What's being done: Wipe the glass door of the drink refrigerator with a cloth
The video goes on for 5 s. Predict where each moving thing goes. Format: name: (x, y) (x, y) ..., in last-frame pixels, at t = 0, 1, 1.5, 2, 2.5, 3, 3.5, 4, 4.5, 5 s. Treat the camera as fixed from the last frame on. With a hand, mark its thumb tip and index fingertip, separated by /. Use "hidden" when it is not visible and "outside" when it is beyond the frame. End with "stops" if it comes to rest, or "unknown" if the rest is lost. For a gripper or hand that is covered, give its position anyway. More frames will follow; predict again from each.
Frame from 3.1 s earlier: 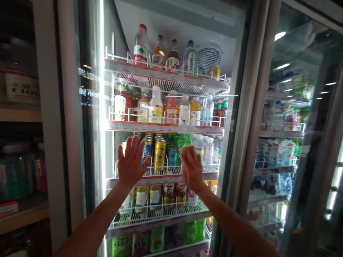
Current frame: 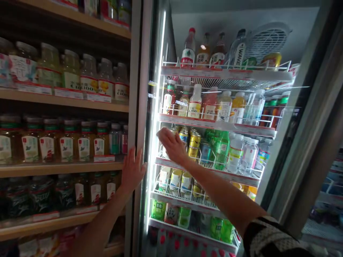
small pale wiping cloth: (163, 135) (223, 147) (268, 161) (249, 162) (274, 139) (232, 136) (273, 117) (224, 116) (265, 94) (253, 78)
left hand: (144, 163)/(141, 151) (186, 171)/(189, 158) (200, 166)/(204, 153) (194, 153)/(196, 141) (193, 153)/(195, 142) (182, 134)/(178, 121) (179, 133)/(175, 120) (178, 132)/(175, 119) (173, 119)/(169, 104) (171, 109)/(167, 95)
right hand: (168, 152)/(159, 141) (221, 168)/(216, 156) (257, 173)/(263, 161) (252, 166)/(254, 155) (252, 152)/(261, 140) (236, 143)/(238, 130) (248, 131)/(256, 115) (234, 125)/(235, 110) (247, 110)/(248, 93) (242, 96)/(245, 78)

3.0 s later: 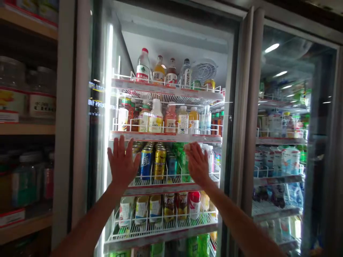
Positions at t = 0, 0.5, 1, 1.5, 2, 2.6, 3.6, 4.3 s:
small pale wiping cloth: (191, 150) (217, 130) (182, 131) (208, 112) (198, 99) (175, 92) (100, 154) (174, 136)
left hand: (140, 156)/(134, 141) (137, 154)/(130, 140) (135, 154)/(129, 140) (127, 140)/(118, 124) (124, 128)/(117, 112) (115, 128)/(110, 114) (83, 155)/(75, 139) (138, 148)/(134, 133)
right hand: (195, 155)/(194, 144) (202, 143)/(205, 129) (191, 139)/(189, 126) (198, 125)/(197, 111) (193, 113)/(192, 98) (167, 110)/(160, 96) (114, 153)/(93, 148) (180, 143)/(171, 131)

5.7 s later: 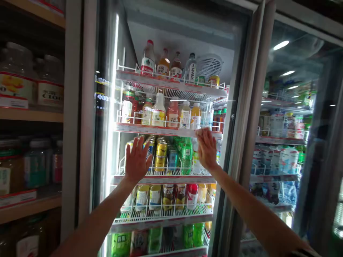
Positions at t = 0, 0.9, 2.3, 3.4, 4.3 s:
small pale wiping cloth: (202, 135) (163, 171) (112, 183) (196, 174) (228, 166)
left hand: (151, 155)/(150, 141) (133, 175)/(136, 161) (94, 184)/(88, 167) (167, 187)/(166, 170) (165, 185)/(168, 171)
right hand: (198, 153)/(195, 141) (170, 173)/(158, 165) (124, 181)/(105, 177) (197, 179)/(191, 169) (218, 178)/(221, 167)

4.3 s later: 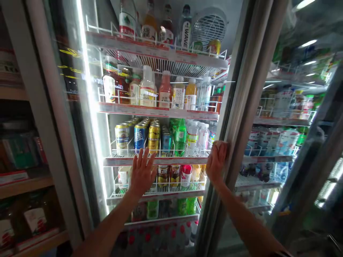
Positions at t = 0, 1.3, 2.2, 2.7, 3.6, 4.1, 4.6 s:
small pale wiping cloth: (220, 148) (158, 145) (160, 132) (165, 138) (158, 129) (120, 107) (94, 89)
left hand: (154, 166)/(155, 153) (126, 162)/(120, 147) (165, 140)/(162, 129) (163, 150)/(163, 137) (151, 136)/(151, 122) (136, 119)/(132, 105) (121, 102)/(111, 86)
right hand: (209, 160)/(213, 149) (166, 154)/(159, 142) (186, 140)/(184, 129) (187, 140)/(185, 129) (197, 136)/(194, 126) (197, 136)/(194, 126) (200, 112)/(203, 99)

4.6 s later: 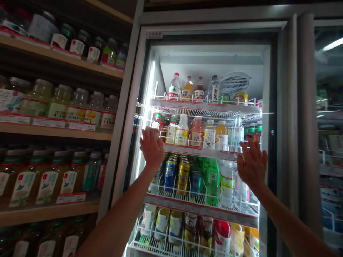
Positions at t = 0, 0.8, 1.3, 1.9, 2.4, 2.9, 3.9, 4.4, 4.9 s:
small pale wiping cloth: (152, 133) (158, 120) (188, 121) (162, 112) (189, 128) (205, 148) (244, 124) (228, 157) (203, 167)
left hand: (167, 143)/(162, 131) (173, 129)/(170, 118) (186, 127)/(186, 115) (178, 121)/(178, 110) (188, 138)/(190, 126) (200, 152)/(206, 141) (249, 142)/(255, 132) (227, 170)/(235, 160) (200, 173)/(207, 163)
right hand: (238, 154)/(241, 141) (240, 156)/(242, 143) (240, 156)/(241, 143) (240, 156)/(241, 143) (240, 156)/(242, 142) (240, 156)/(243, 143) (298, 149)/(304, 130) (259, 144)/(260, 129) (239, 149)/(242, 136)

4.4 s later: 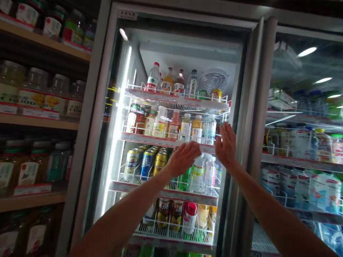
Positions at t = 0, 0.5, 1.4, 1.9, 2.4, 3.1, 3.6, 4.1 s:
small pale wiping cloth: (193, 149) (171, 158) (126, 153) (135, 178) (119, 150) (137, 146) (143, 146) (128, 125)
left hand: (192, 160)/(199, 151) (168, 163)/(174, 154) (133, 168)/(137, 158) (129, 178)/(136, 169) (130, 168)/(132, 157) (142, 161)/(146, 151) (143, 152)/(146, 141) (142, 138)/(140, 125)
right hand: (218, 138)/(220, 124) (204, 142)/(207, 130) (187, 153)/(188, 140) (187, 153)/(189, 140) (188, 154)/(188, 141) (189, 156)/(187, 143) (199, 165)/(198, 151) (201, 168)/(199, 155)

